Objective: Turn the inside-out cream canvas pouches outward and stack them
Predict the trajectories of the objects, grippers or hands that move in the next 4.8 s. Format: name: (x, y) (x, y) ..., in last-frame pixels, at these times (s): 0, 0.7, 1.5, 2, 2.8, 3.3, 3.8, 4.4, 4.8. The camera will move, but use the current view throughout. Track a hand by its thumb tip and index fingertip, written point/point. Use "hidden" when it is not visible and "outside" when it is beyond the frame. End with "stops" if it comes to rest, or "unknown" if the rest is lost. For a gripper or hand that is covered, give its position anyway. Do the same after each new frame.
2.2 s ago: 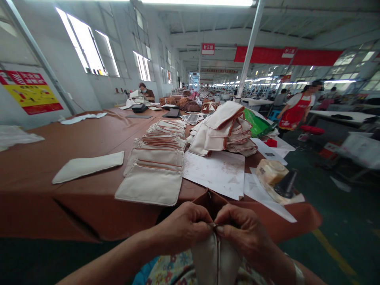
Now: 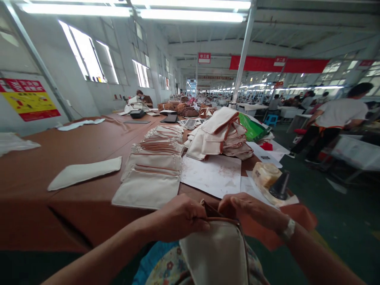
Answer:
cream canvas pouch with brown lining: (215, 250) (186, 261) (196, 253) (206, 249) (211, 252) (210, 255) (213, 257) (215, 262) (215, 261)
left hand: (210, 229)/(197, 232) (200, 242)/(185, 238) (202, 229)/(203, 226) (205, 226)/(205, 231) (200, 224)/(204, 228) (201, 228)/(202, 230) (212, 229)/(209, 238) (215, 234)/(213, 242) (208, 233)/(213, 239)
right hand: (227, 209)/(226, 222) (196, 248)/(191, 215) (205, 222)/(205, 228) (210, 214)/(214, 225) (209, 225)/(209, 230) (210, 239)/(214, 240) (212, 236)/(218, 240) (216, 229)/(220, 240) (215, 229)/(220, 240)

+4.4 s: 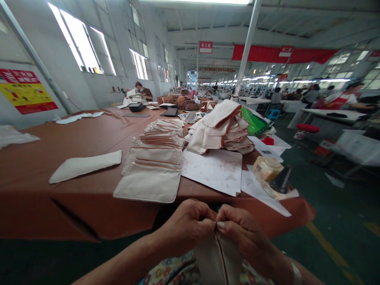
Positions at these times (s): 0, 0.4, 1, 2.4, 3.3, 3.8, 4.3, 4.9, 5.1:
left hand: (218, 228)/(215, 236) (211, 227)/(215, 233) (210, 230)/(211, 234) (217, 218)/(209, 227) (216, 225)/(212, 232) (211, 239)/(213, 237) (219, 232)/(211, 245) unknown
right hand: (218, 223)/(223, 234) (217, 222)/(223, 233) (217, 224)/(220, 231) (217, 220)/(220, 227) (211, 220)/(213, 223) (218, 233)/(212, 240) (235, 233)/(224, 233) (218, 227)/(230, 241) (221, 228)/(230, 243)

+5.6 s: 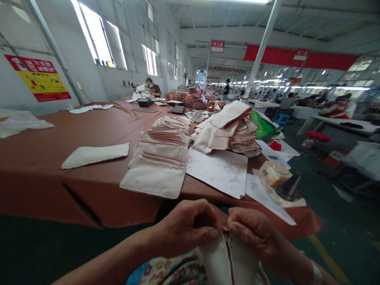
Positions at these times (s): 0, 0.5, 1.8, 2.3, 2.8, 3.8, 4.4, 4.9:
cream canvas pouch with brown lining: (228, 253) (227, 257) (225, 261) (221, 264) (222, 261) (223, 265) (222, 270) (223, 267)
left hand: (221, 236)/(220, 232) (211, 232)/(217, 232) (217, 234)/(218, 238) (219, 240)/(220, 235) (227, 216)/(218, 239) (232, 236)/(216, 249) (220, 235)/(223, 241) (234, 229)/(225, 249)
right hand: (230, 224)/(239, 240) (220, 239)/(216, 238) (221, 240)/(222, 246) (223, 243)/(221, 246) (232, 218)/(237, 234) (234, 248)/(242, 256) (230, 246)/(241, 248) (230, 248)/(244, 251)

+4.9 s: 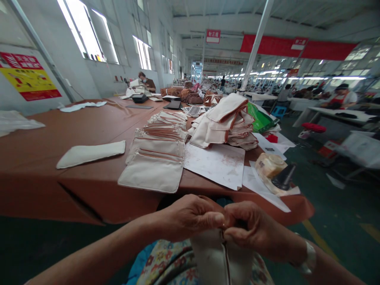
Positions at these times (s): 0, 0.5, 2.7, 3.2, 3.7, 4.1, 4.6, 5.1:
cream canvas pouch with brown lining: (221, 255) (218, 249) (229, 98) stops
cream canvas pouch with brown lining: (151, 173) (151, 173) hidden (182, 204) (199, 225) (209, 215) (210, 199) (211, 196)
left hand: (228, 219)/(220, 238) (224, 221)/(211, 229) unknown
right hand: (225, 236)/(238, 238) (229, 210)/(235, 229) (164, 161)/(163, 159) (204, 170)/(192, 165) (214, 202)/(213, 210) (218, 187)/(218, 197) (214, 176)/(214, 182) (213, 177)/(216, 180)

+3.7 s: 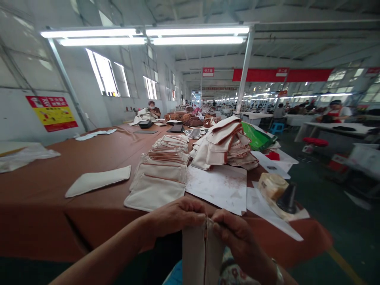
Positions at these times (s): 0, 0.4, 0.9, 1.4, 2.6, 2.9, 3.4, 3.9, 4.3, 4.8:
cream canvas pouch with brown lining: (202, 252) (211, 240) (212, 223) (213, 220) (212, 225) (215, 223) (215, 222) (214, 222) (215, 223) (224, 227)
left hand: (210, 220)/(208, 228) (214, 214)/(211, 221) (213, 204)/(211, 208) (217, 200)/(212, 207) (218, 201)/(207, 213) (217, 205)/(207, 214) (217, 202)/(207, 213) (219, 200)/(209, 210) (212, 197)/(204, 211) (206, 221)/(192, 217)
right hand: (213, 226)/(213, 235) (217, 212)/(218, 222) (214, 200)/(215, 207) (214, 201)/(217, 205) (222, 218)/(214, 215) (223, 199)/(221, 212) (225, 196)/(228, 216) (221, 197)/(223, 211) (217, 201)/(224, 213) (230, 195)/(234, 210)

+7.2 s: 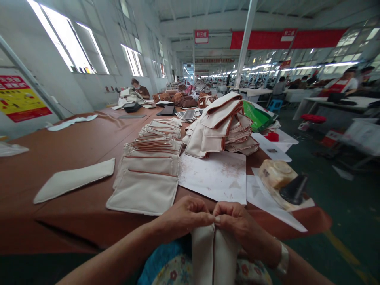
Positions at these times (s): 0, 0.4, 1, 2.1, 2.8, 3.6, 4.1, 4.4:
cream canvas pouch with brown lining: (214, 253) (215, 254) (211, 264) (217, 264) (218, 260) (166, 232) (206, 112) (202, 117)
cream canvas pouch with brown lining: (144, 192) (144, 192) (144, 192) (144, 192) (144, 192) (144, 192) (144, 192) (136, 197)
left hand: (214, 225)/(208, 228) (212, 228)/(210, 233) (214, 234)/(213, 246) (221, 235)/(212, 247) (220, 226)/(207, 241) (188, 234)/(188, 249) (136, 187)/(138, 179) (166, 177)/(167, 177)
right hand: (212, 221)/(217, 226) (214, 225)/(218, 231) (225, 245)/(215, 248) (221, 241)/(229, 251) (222, 232)/(231, 241) unknown

